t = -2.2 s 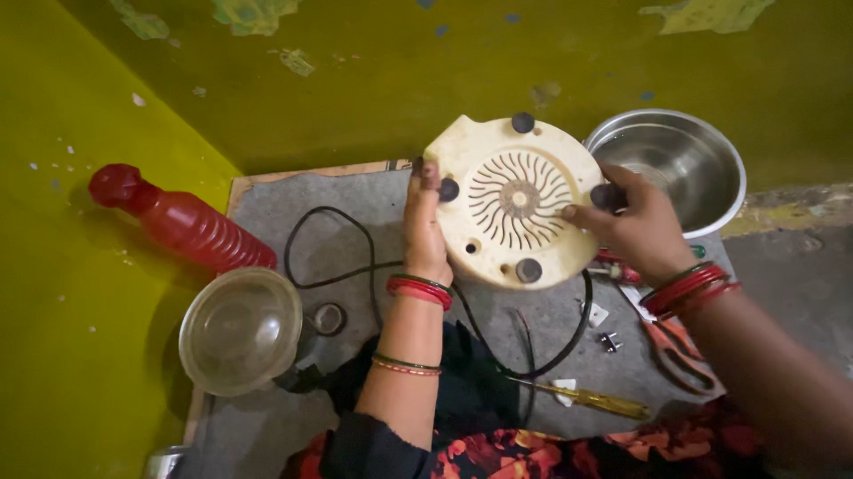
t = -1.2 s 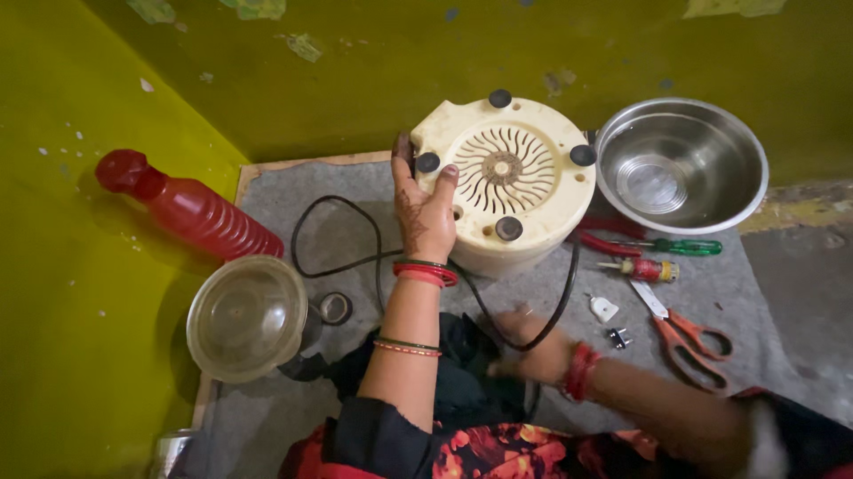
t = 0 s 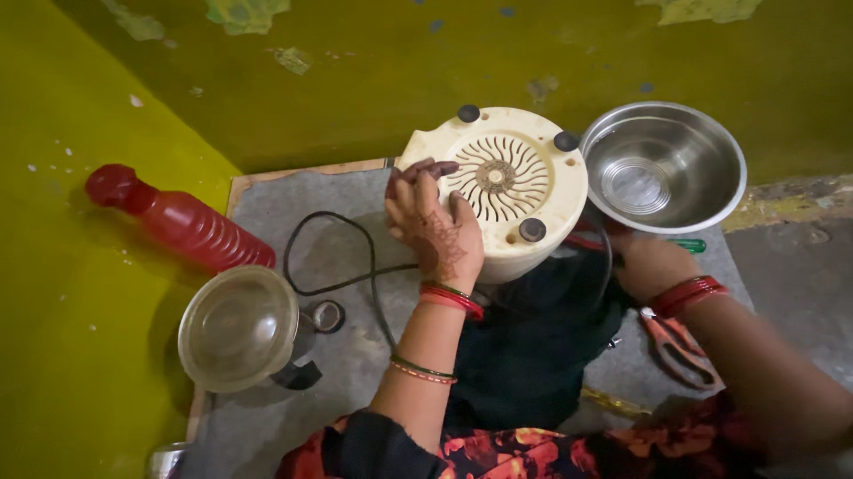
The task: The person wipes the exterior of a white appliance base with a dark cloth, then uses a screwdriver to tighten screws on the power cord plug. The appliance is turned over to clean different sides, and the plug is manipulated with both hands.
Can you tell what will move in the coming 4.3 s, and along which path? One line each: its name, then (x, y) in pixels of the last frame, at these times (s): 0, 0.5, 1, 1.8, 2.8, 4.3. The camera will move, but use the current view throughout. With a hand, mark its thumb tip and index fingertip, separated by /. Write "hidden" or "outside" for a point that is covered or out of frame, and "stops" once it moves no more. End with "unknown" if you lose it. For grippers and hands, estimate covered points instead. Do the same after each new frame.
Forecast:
white mixer base: (496, 190) (496, 191) (497, 190) (522, 171) (526, 170) (527, 178)
dark green cloth: (530, 339) (523, 350) (548, 336) (535, 293) (505, 291) (515, 302)
left hand: (458, 196)/(448, 175) (453, 180)/(453, 157) (452, 186)/(434, 149) (448, 185)/(436, 153) (427, 169)/(427, 156) (404, 172)/(431, 161)
right hand: (615, 267)/(607, 252) (507, 362)/(493, 316) (554, 265)/(543, 251) (484, 224)/(471, 171) (454, 182)/(439, 132) (488, 221)/(453, 206)

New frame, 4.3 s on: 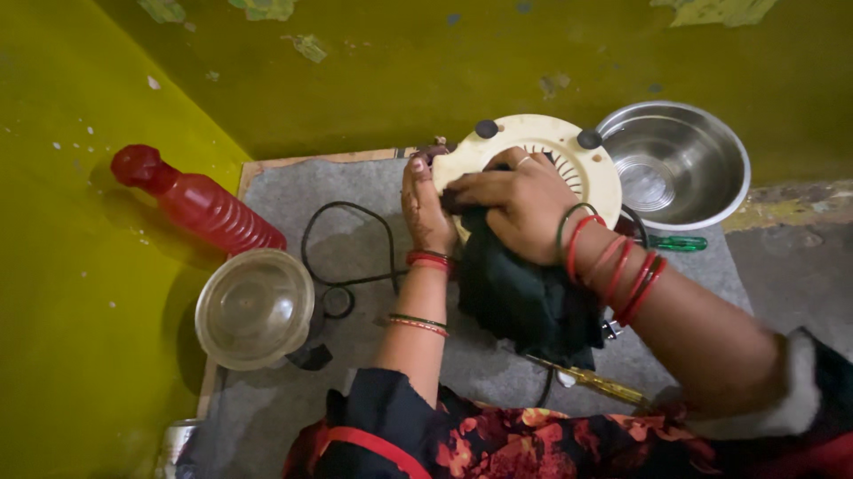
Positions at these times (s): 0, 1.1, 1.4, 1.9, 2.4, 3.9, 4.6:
white mixer base: (536, 173) (523, 174) (524, 174) (501, 173) (489, 177) (511, 178) (510, 176)
left hand: (415, 163)/(442, 152) (422, 168)/(433, 153) (426, 168)/(434, 153) (430, 171)/(438, 156) (434, 174)/(441, 159) (443, 171)/(427, 183) (463, 169)/(444, 136)
right hand: (497, 213)/(463, 197) (484, 184)/(459, 156) (503, 175)/(487, 150) (507, 151)/(490, 121) (515, 151)/(496, 118) (572, 186)/(568, 177) (527, 248)/(535, 194)

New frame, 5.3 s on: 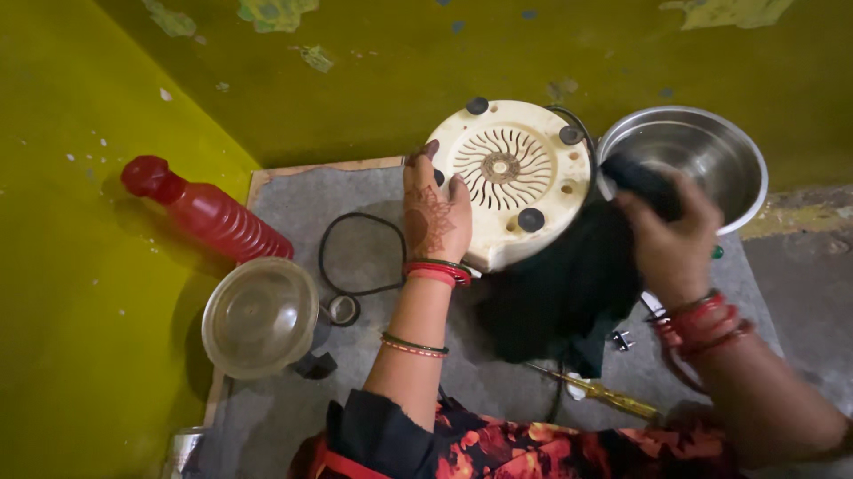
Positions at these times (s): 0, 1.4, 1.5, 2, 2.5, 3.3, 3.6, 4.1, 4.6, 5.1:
white mixer base: (507, 182) (505, 180) (504, 179) (504, 177) (502, 184) (503, 225) (481, 233) (477, 234) (473, 233) (470, 238)
dark green cloth: (566, 282) (535, 305) (528, 304) (535, 304) (556, 289) (572, 313) (562, 321) (557, 335) (559, 333) (560, 325)
left hand: (458, 176)/(434, 142) (449, 180)/(450, 159) (449, 176)/(449, 153) (454, 175)/(448, 150) (469, 182)/(432, 153) (409, 208)/(428, 182) (419, 221)/(433, 196) (419, 198)/(431, 193) (432, 187)/(424, 180) (432, 209)/(414, 215)
right hand: (621, 193)/(633, 174) (542, 267)/(549, 249) (530, 298)/(532, 273) (569, 277)/(544, 243) (594, 213)/(602, 188) (604, 245)/(591, 200) (568, 272)/(556, 228) (538, 301)/(544, 245) (521, 344)/(511, 307) (557, 254)/(574, 243)

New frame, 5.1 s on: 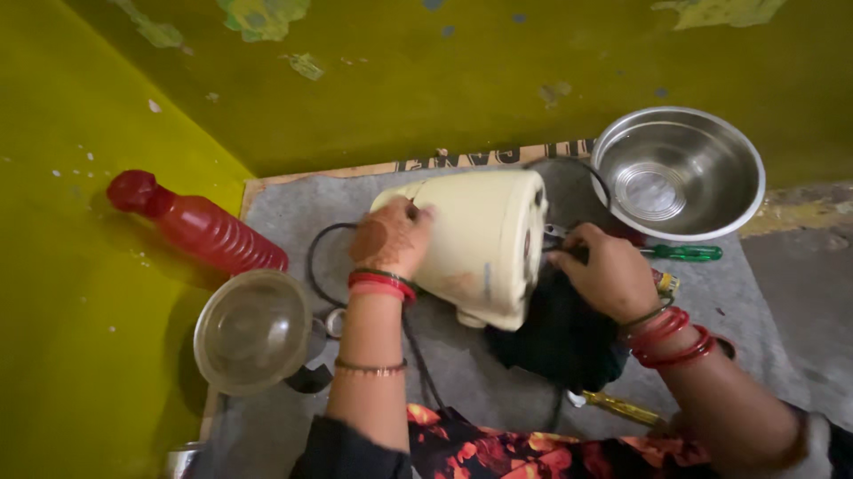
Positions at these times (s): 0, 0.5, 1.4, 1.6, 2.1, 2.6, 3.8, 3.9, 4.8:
white mixer base: (467, 243) (472, 214) (510, 197) (507, 188) (510, 191) (478, 218) (498, 198) (496, 200) (485, 188)
dark green cloth: (560, 330) (552, 329) (499, 299) (501, 305) (503, 308) (514, 326) (508, 342) (509, 341) (521, 290)
left hand: (427, 215)/(410, 221) (403, 210)/(374, 227) (425, 202)/(420, 186) (423, 202)/(422, 194) (421, 203)/(421, 191) (370, 199)/(386, 189) (460, 174)/(455, 141) (456, 171)/(450, 138) (448, 172)/(447, 139)
right hand: (555, 258)/(571, 246) (554, 261)/(566, 221) (447, 233)/(440, 191) (479, 250)/(456, 214) (464, 252)/(442, 218) (564, 294)/(555, 264) (521, 315)/(524, 285) (503, 341)/(504, 309) (493, 223)/(515, 156)

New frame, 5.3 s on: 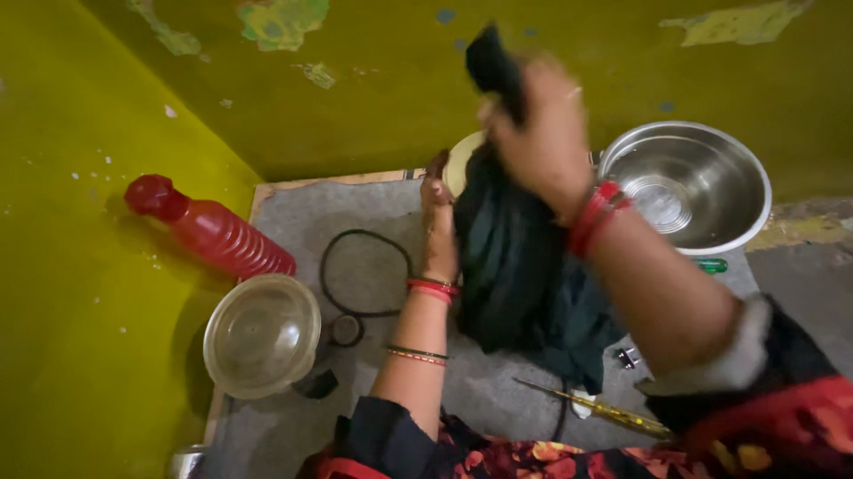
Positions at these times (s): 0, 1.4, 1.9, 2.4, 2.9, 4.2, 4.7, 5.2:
white mixer base: (464, 166) (506, 191) (501, 208) (503, 211) (499, 210) (502, 214) (478, 215) (478, 212)
dark green cloth: (520, 259) (511, 301) (548, 304) (577, 328) (546, 323) (541, 352) (541, 333) (542, 340)
left hand: (435, 190)/(440, 156) (452, 178)/(456, 159) (464, 189)/(452, 159) (460, 187)/(450, 156) (482, 190)/(450, 153) (487, 207)/(478, 194) (499, 247)/(474, 203) (510, 233)/(473, 190)
right hand: (489, 113)/(507, 79) (528, 295)/(511, 258) (513, 336)/(501, 324) (636, 257)/(616, 224) (556, 257)/(547, 229) (531, 303)/(536, 291) (544, 269)/(554, 246) (518, 335)/(504, 299)

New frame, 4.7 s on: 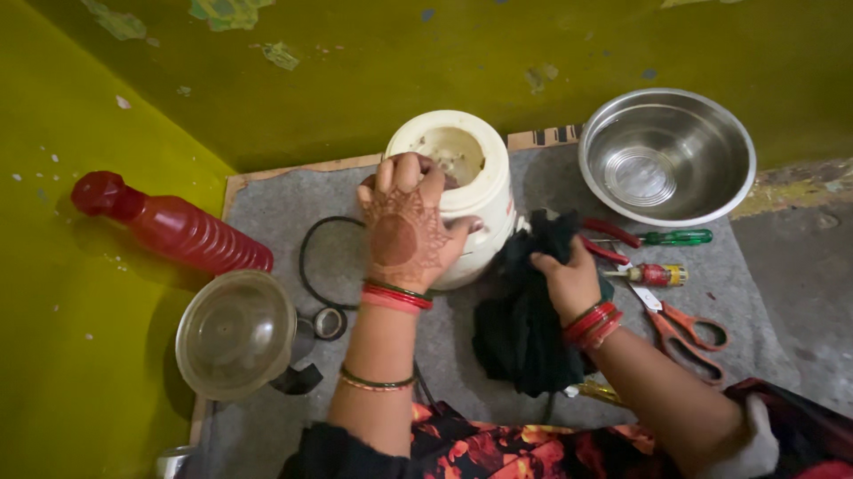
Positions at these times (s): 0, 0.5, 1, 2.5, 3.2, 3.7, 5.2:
dark green cloth: (530, 313) (532, 319) (569, 271) (321, 217) stops
black power cord: (344, 306) (344, 306) (344, 306) (401, 321) (394, 329) (392, 327) (400, 327)
small red and yellow tube: (654, 274) (654, 274) hidden (629, 269) (558, 230) (534, 237) hidden
orange-handled scissors: (677, 327) (677, 327) (677, 327) (677, 327) (677, 327) (670, 326) (584, 290)
left hand: (480, 229)/(451, 184) (490, 214)/(450, 171) (571, 315)/(586, 188) (547, 284)/(535, 281) (550, 276)/(533, 267) (557, 300)/(542, 272) (562, 235)/(566, 227)
right hand: (530, 248)/(539, 225) (506, 316)/(490, 281) (585, 231)/(571, 192) (631, 269)/(633, 254) (587, 251)/(590, 230) (635, 290)/(654, 290) (593, 330)/(579, 325)

